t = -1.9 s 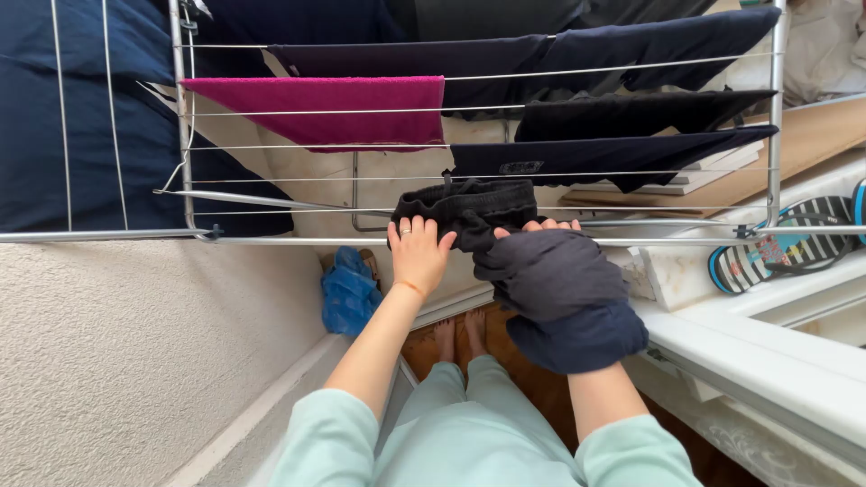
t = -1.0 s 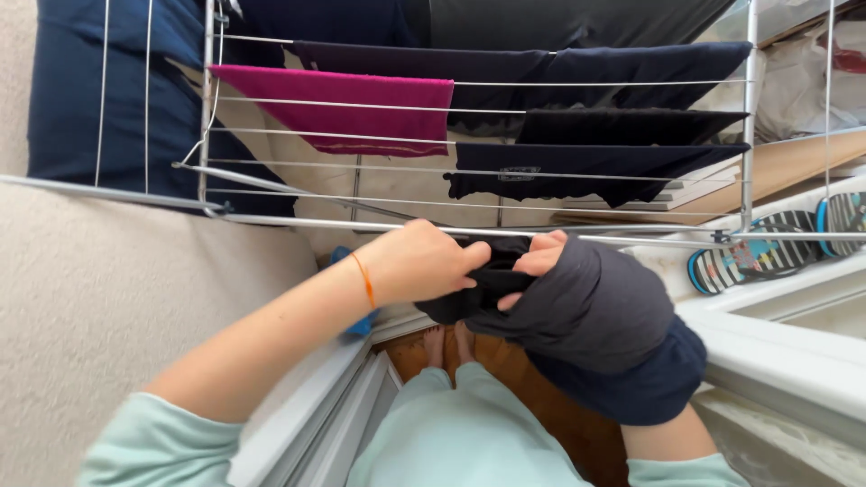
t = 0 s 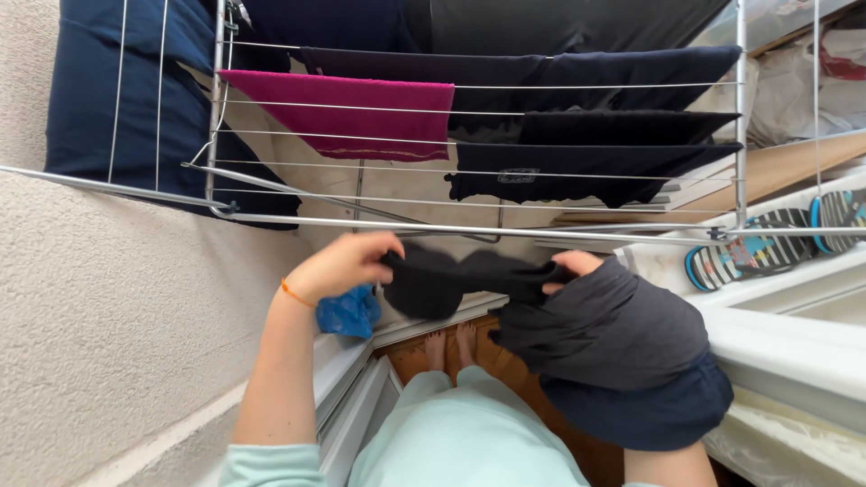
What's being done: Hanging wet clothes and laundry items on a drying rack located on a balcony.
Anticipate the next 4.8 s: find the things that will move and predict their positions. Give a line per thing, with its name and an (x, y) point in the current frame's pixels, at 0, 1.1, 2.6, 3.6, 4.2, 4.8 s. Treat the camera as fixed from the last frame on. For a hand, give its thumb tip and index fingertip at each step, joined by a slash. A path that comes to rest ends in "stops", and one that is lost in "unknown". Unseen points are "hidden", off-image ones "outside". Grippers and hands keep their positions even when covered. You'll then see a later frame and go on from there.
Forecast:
black shorts: (460, 277) (436, 227) (413, 219) stops
navy shorts with white drawstring: (649, 409) (583, 330) (583, 392) (680, 166) (621, 261) (520, 251)
dark gray garment: (606, 329) (547, 284) (514, 334) (523, 212) (506, 156) (506, 156)
navy pants with printed waistband: hidden hidden hidden (560, 93) (537, 96) (537, 96)
left hand: (388, 282)/(398, 260) (506, 237)/(489, 224) (601, 295)/(547, 281) (599, 187)/(549, 134) (601, 279)/(600, 216) (540, 278)/(515, 243)
right hand: (567, 298)/(557, 266) (500, 266)/(514, 236) (546, 238)/(553, 206) (701, 194)/(704, 177) (670, 222)/(636, 210) (544, 247)/(519, 226)

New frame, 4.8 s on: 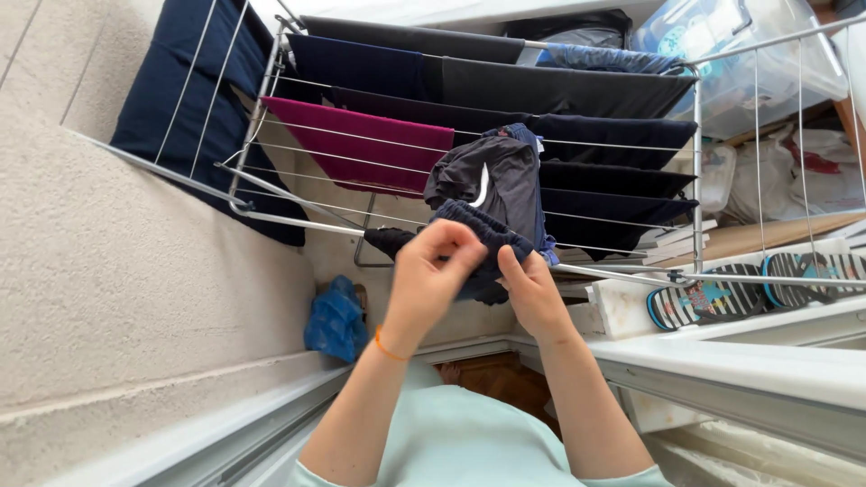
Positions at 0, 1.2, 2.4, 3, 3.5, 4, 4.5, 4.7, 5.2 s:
navy shorts with white drawstring: (480, 248) (323, 73) (353, 139) (361, 172) (333, 148) stops
dark gray garment: (487, 179) (487, 179) (487, 179) (487, 179) (487, 179) (490, 183) (482, 174) (505, 155) (556, 169)
left hand: (490, 264)/(473, 235) (210, 25)/outside (297, 115)/(299, 103) (330, 149)/(321, 146) (306, 138)/(293, 112) (450, 192)/(446, 163) (450, 147)/(453, 139) (494, 196)/(484, 134) (481, 135)/(492, 115)
right hand: (502, 249)/(486, 234) (408, 60)/(403, 37) (396, 117)/(397, 107) (377, 168)/(392, 160) (417, 171)/(426, 152) (474, 192)/(487, 186) (498, 139)/(493, 130) (564, 102)/(555, 99) (627, 157)/(640, 139)

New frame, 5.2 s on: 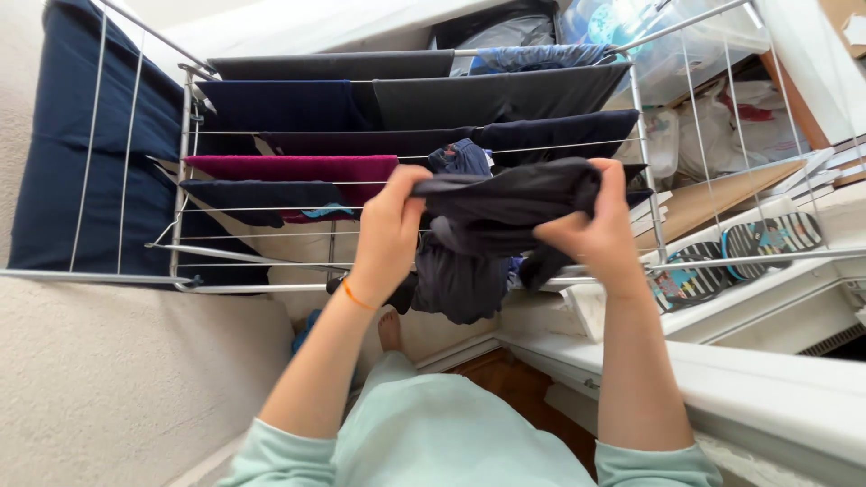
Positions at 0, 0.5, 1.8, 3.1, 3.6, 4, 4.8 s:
dark gray garment: (503, 216) (423, 209) (205, 186) (325, 209) (316, 192) (299, 221) (303, 205)
left hand: (419, 196)/(426, 175) (148, 129)/(165, 109) outside (262, 219)/(252, 170) (158, 200)/(153, 190) (136, 217)/(135, 206) (243, 256)/(243, 235)
right hand: (573, 186)/(582, 165) (556, 214)/(562, 201) (395, 223)/(396, 203) (388, 203)/(372, 175) (471, 193)/(480, 169) (479, 199)/(481, 197) (384, 243)/(390, 241)

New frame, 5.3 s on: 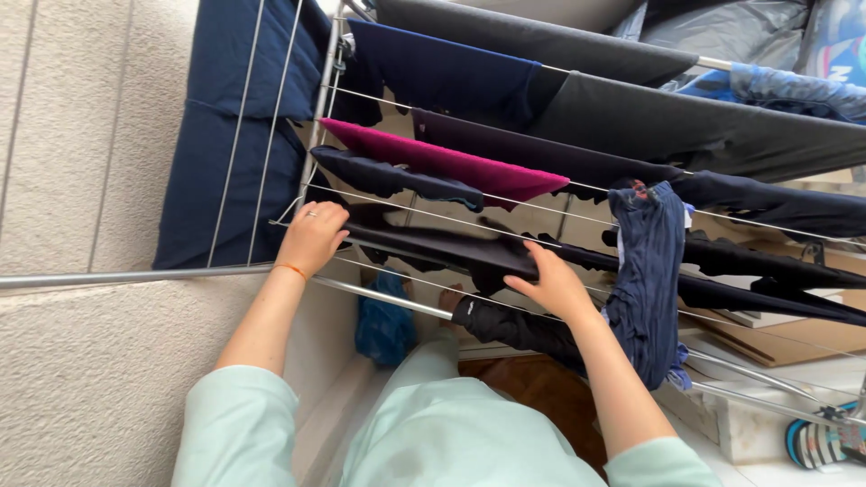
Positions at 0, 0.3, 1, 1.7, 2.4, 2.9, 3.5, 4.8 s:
dark gray garment: (433, 249) (425, 241) (383, 233) stops
navy pants with printed waistband: (647, 281) (647, 281) (619, 276) (647, 330) (749, 312) (758, 141) (706, 146) (852, 196)
lavender patterned garment: hidden hidden hidden (637, 227) (601, 299) stops
left hand: (347, 235)/(345, 212) (313, 217)/(310, 224) (497, 257)/(496, 239) (653, 359)/(702, 271) outside (833, 75)/(816, 11) (864, 142)/outside outside
right hand: (509, 281)/(526, 243) (538, 281)/(532, 266) (643, 220)/(674, 208) (735, 390)/(727, 378) outside/(662, 482) outside (659, 230)/(654, 229) outside

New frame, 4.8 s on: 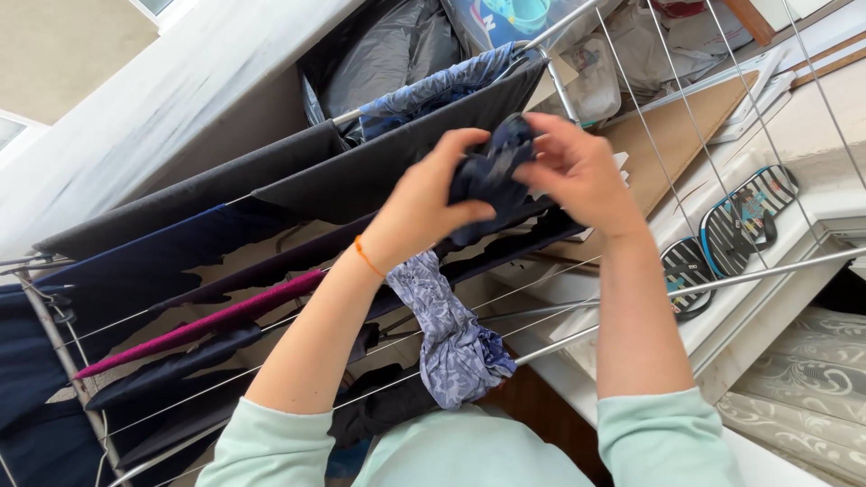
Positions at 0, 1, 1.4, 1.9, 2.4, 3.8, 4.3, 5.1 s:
navy pants with printed waistband: (490, 176) (482, 208) (446, 231) (443, 235) (435, 228) (451, 226) (439, 203) (454, 218)
lavender patterned garment: (449, 331) (444, 324) (425, 336) stops
left hand: (490, 212)/(483, 138) (392, 270)/(383, 272) (431, 246)/(428, 197) (412, 265)/(405, 247) (373, 278)/(361, 248) (383, 245)/(371, 241) (359, 210)/(359, 208) (383, 259)/(386, 249)
right hand: (514, 187)/(511, 132) (497, 224)/(494, 188) (454, 225)/(447, 201) (468, 237)/(468, 225) (511, 228)/(512, 211) (527, 196)/(518, 189) (525, 156)/(513, 149) (529, 193)/(516, 191)

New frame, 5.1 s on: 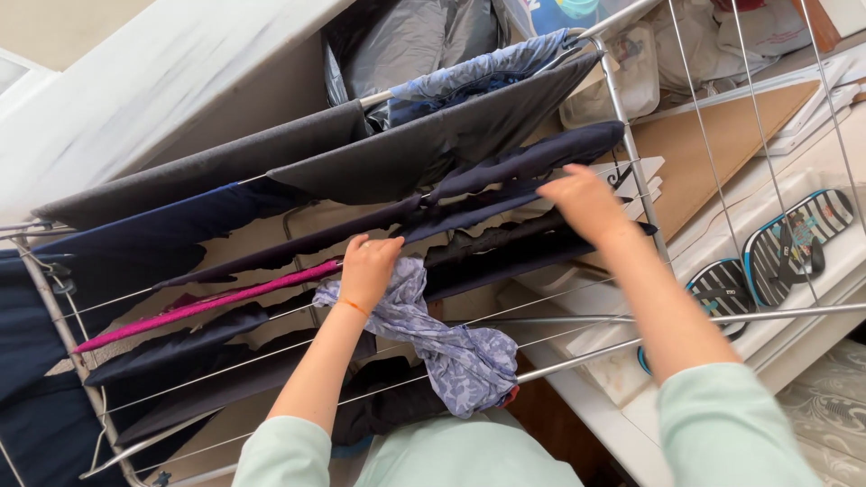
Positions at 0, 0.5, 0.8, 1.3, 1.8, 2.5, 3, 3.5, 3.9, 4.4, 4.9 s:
navy pants with printed waistband: (474, 214) (515, 200) (521, 210) stops
lavender patterned garment: (436, 335) (436, 335) (436, 335) (425, 331) (417, 328) (400, 335) (403, 349) (392, 359) (399, 427) outside outside
left hand: (396, 252)/(400, 242) (400, 225)/(401, 205) (346, 286)/(333, 296) (418, 344)/(395, 336) (481, 397)/(476, 385) (404, 423)/(412, 411) (340, 323)/(332, 316) (323, 322)/(316, 315) (354, 449)/(357, 443) outside outside
right hand: (558, 196)/(544, 191) (617, 176)/(596, 170) (447, 261)/(467, 267) (477, 326)/(499, 323) (496, 405)/(499, 398) outside (388, 302)/(388, 289) (332, 316)/(337, 304) (440, 449)/(428, 428) outside outside

